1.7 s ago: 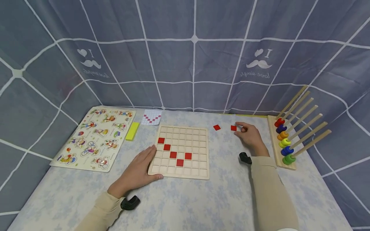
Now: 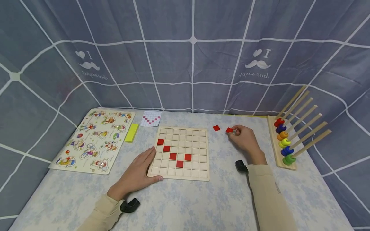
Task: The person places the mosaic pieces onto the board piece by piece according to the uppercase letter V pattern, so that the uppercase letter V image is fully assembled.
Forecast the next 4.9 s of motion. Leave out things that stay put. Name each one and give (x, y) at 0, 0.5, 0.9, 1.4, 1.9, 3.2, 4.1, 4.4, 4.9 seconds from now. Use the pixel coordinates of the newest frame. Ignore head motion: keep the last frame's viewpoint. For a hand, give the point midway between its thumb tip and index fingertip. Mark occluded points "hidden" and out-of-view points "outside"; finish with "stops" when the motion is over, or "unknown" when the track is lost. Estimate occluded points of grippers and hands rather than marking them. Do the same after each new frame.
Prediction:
red square mosaic tile: (230, 130) (218, 137) (207, 141) (197, 148) (195, 150) stops
right hand: (229, 133) (218, 139) (207, 143) (198, 150) (196, 151) (195, 152) (196, 149) (208, 139) (216, 129)

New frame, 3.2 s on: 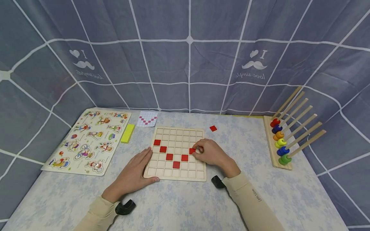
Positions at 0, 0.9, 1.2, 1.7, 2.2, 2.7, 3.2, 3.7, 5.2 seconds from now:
red square mosaic tile: (213, 128) (213, 128) (213, 128) (213, 128) (213, 129) (215, 130) (210, 137) (203, 142) (199, 145)
right hand: (191, 153) (193, 150) (204, 139) (213, 129) (212, 129) (214, 133) (208, 139) (202, 144) (198, 146)

